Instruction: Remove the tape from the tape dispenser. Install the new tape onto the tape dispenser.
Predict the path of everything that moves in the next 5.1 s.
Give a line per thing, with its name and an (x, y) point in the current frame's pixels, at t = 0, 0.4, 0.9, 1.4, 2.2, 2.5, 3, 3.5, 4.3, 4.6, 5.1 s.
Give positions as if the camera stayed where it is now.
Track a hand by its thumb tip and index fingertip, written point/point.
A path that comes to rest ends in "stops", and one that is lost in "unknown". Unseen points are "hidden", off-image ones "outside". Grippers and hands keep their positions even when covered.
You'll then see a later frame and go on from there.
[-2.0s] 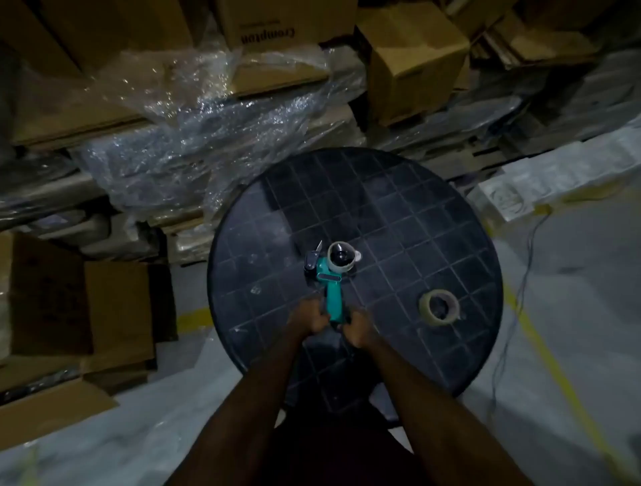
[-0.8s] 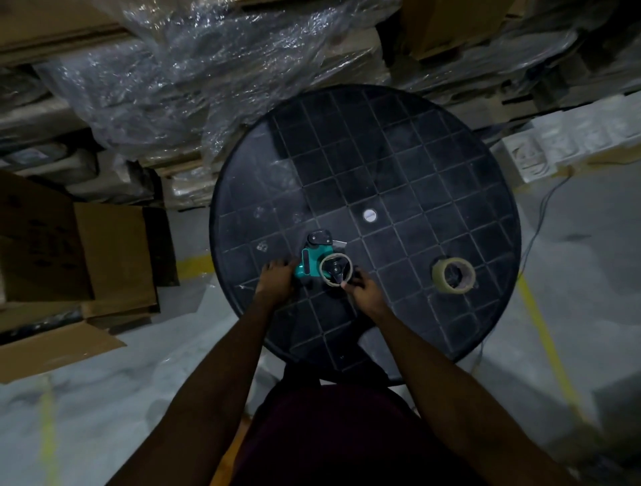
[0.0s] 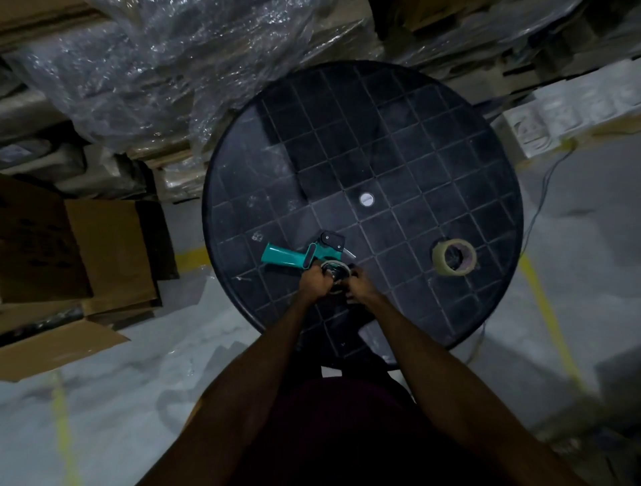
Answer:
teal tape dispenser: (314, 257) (319, 257) (320, 257) (320, 255) (321, 255) (321, 257) (327, 262) (329, 273) (329, 273) (317, 265) (317, 259)
nearly empty tape roll: (335, 273) (342, 278) (343, 277) (343, 276) (344, 276) (345, 278) (350, 268) (360, 259) (332, 239) (285, 236) (269, 215)
left hand: (327, 273)/(323, 270) (335, 274)/(331, 281) (339, 275)/(331, 282) (340, 272)/(331, 280) (336, 273)/(331, 275) (335, 275)/(331, 275) (343, 265)/(334, 264) (349, 268)/(351, 260) (322, 253)/(327, 257) (278, 247)/(280, 255) (259, 220)/(260, 231)
right hand: (341, 281)/(341, 274) (351, 281)/(350, 282) (354, 277)/(351, 274) (352, 276)/(352, 275) (352, 277)/(355, 273) (353, 277)/(358, 272) (359, 268)/(359, 264) (371, 258)/(373, 250) (359, 247)/(356, 245) (317, 274)/(319, 263) (299, 273)/(302, 253)

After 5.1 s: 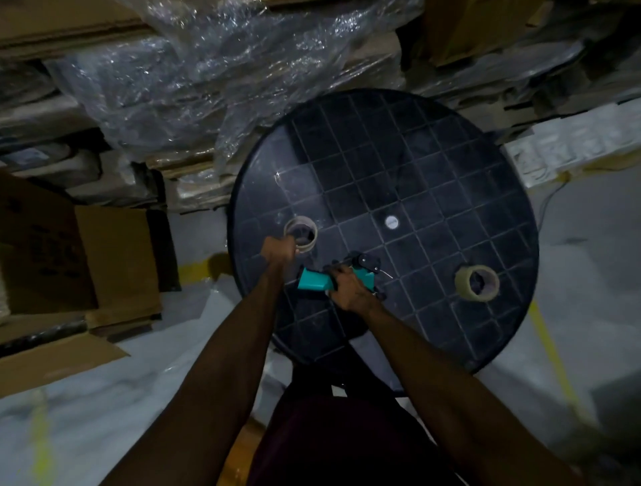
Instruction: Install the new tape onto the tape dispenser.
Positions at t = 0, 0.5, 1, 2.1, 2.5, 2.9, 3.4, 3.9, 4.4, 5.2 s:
teal tape dispenser: (346, 280) (350, 285) (375, 287) (385, 271) (386, 273) (386, 273) (383, 273) (387, 277) (382, 274) (368, 267)
yellowish tape roll: (477, 284) (477, 284) (477, 284) (479, 283) (474, 281) (456, 289) (409, 284) (401, 267) (381, 261) (382, 268)
left hand: (291, 238)/(290, 249) (321, 288)/(318, 286) (368, 334)/(359, 323) (414, 301)/(398, 285) (421, 311)/(404, 300) (415, 313)/(404, 315) (406, 290)/(391, 294) (394, 274)/(387, 282) (376, 259)/(368, 270) (374, 266)/(371, 270)
right hand: (328, 293)/(329, 273) (339, 298)/(335, 283) (367, 326)/(353, 294) (458, 307)/(463, 288) (461, 309)/(467, 302) (444, 317)/(449, 312) (403, 329)/(397, 307) (411, 320)/(400, 292) (387, 314)/(385, 297) (411, 272)/(398, 282)

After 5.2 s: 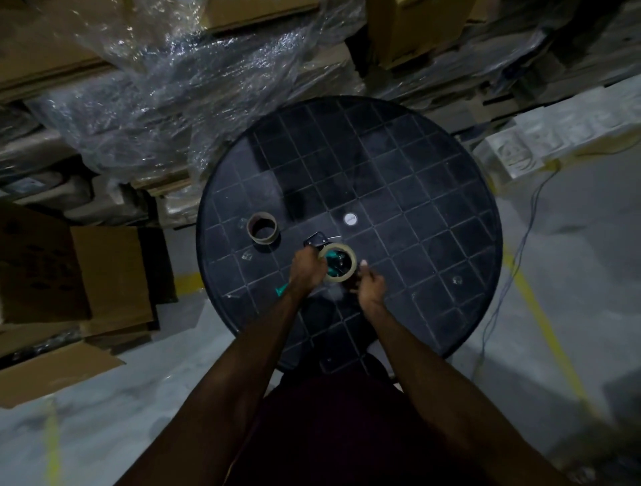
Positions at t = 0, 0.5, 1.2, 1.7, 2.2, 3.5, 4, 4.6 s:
right hand: (362, 264)/(353, 275) (358, 256)/(353, 260) (354, 261)/(352, 261) (353, 257)/(351, 261) (355, 258)/(350, 260) (356, 250)/(349, 251) stops

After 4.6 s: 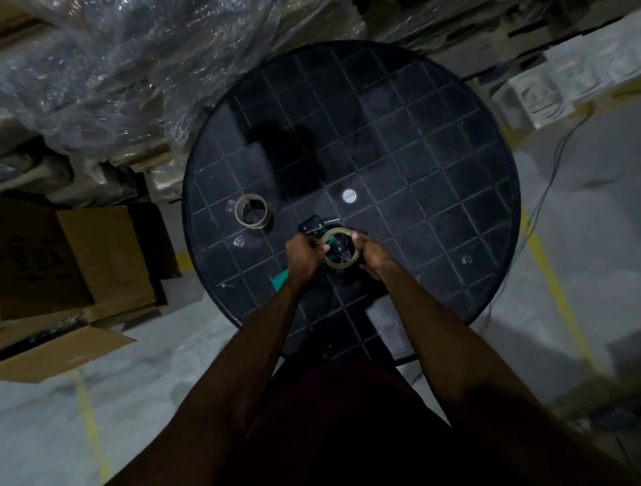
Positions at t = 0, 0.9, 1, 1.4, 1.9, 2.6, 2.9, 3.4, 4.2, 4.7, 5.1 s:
teal tape dispenser: (316, 250) (314, 247) (315, 248) (313, 248) (312, 252) (309, 254) (311, 253) (311, 251) (312, 263) (327, 276) (330, 278)
left hand: (327, 248)/(322, 248) (329, 250)/(319, 246) (329, 248)/(319, 246) (326, 249)/(318, 244) (329, 257)/(322, 258) (316, 265)/(314, 242) (326, 257)/(319, 251) (326, 254)/(316, 248) (309, 294)/(299, 285) (324, 308)/(330, 307) (304, 288)/(309, 289)
right hand: (352, 235)/(346, 236) (349, 237)/(340, 238) (348, 237)/(341, 237) (348, 236)/(343, 236) (350, 240)/(356, 236) (327, 267)/(342, 232) (332, 260)/(338, 228) (325, 261)/(341, 226) (326, 288)/(341, 276) (332, 293)/(337, 257) (327, 290)/(336, 257)

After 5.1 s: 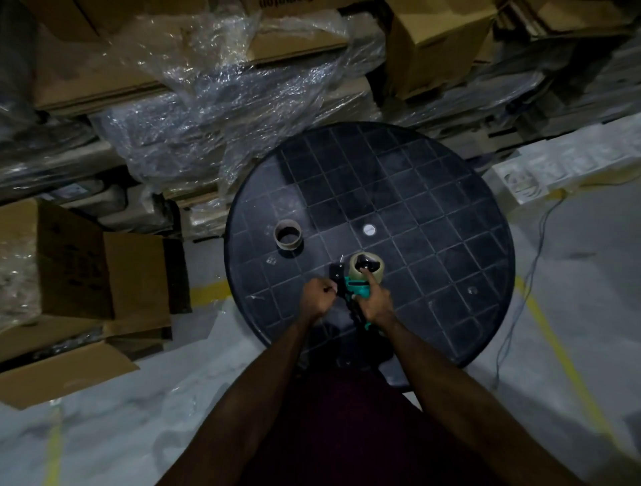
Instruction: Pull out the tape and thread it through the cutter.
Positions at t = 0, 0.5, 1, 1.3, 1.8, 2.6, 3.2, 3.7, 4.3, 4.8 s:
teal tape dispenser: (356, 287) (351, 297) (364, 294) (369, 292) (373, 291) (370, 289) (365, 297) (363, 297) (365, 301) (374, 304)
yellowish tape roll: (366, 268) (356, 269) (369, 265) (376, 264) (377, 263) (375, 261) (369, 273) (366, 276) (371, 280) (383, 286)
left hand: (332, 294)/(337, 296) (346, 275)/(333, 272) (350, 271)/(340, 267) (354, 271)/(348, 271) (369, 274)/(352, 279) (360, 270)/(347, 275) (358, 284)/(351, 273) (350, 282)/(346, 281) (353, 295)/(348, 284) (360, 294)/(343, 280)
right hand: (353, 297)/(362, 270) (353, 305)/(365, 272) (352, 303)/(370, 267) (357, 300)/(383, 265) (362, 299)/(372, 298) (367, 298)/(387, 276) (358, 307)/(382, 280) (355, 305)/(372, 283) (363, 308)/(380, 286) (374, 309)/(398, 290)

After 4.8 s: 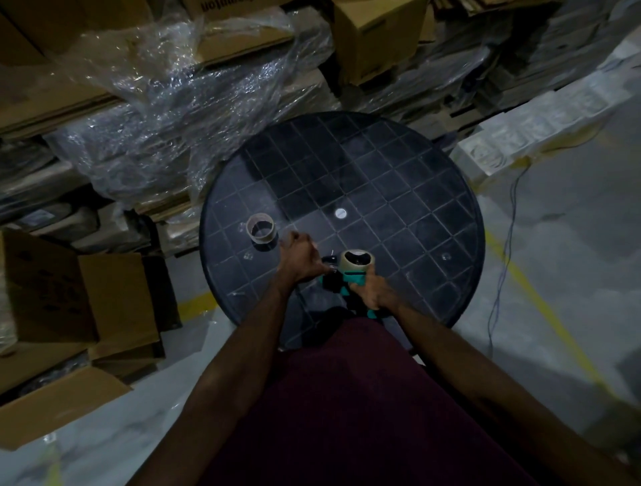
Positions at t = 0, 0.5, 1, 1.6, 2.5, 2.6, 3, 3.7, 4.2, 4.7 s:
teal tape dispenser: (351, 280) (347, 280) (351, 280) (346, 277) (343, 280) (342, 280) (336, 263) (333, 236) (309, 237) (309, 226)
yellowish tape roll: (357, 262) (352, 262) (357, 266) (354, 267) (354, 268) hidden hidden hidden hidden (287, 198)
left hand: (333, 271)/(316, 260) (326, 274)/(316, 274) (325, 266)/(319, 265) (340, 265)/(333, 265) (317, 254)/(313, 263) (316, 254)/(313, 262) (301, 229)/(300, 220) (341, 242)/(352, 255) (334, 239)/(338, 246) (323, 244)/(308, 242)
right hand: (350, 284)/(371, 264) (345, 286)/(363, 268) (341, 280)/(352, 277) (343, 277)/(344, 281) (344, 275)/(344, 286) (345, 276)/(345, 292) (338, 262)/(335, 287) (341, 257)/(331, 258) (332, 261)/(323, 241) (354, 215)/(345, 233)

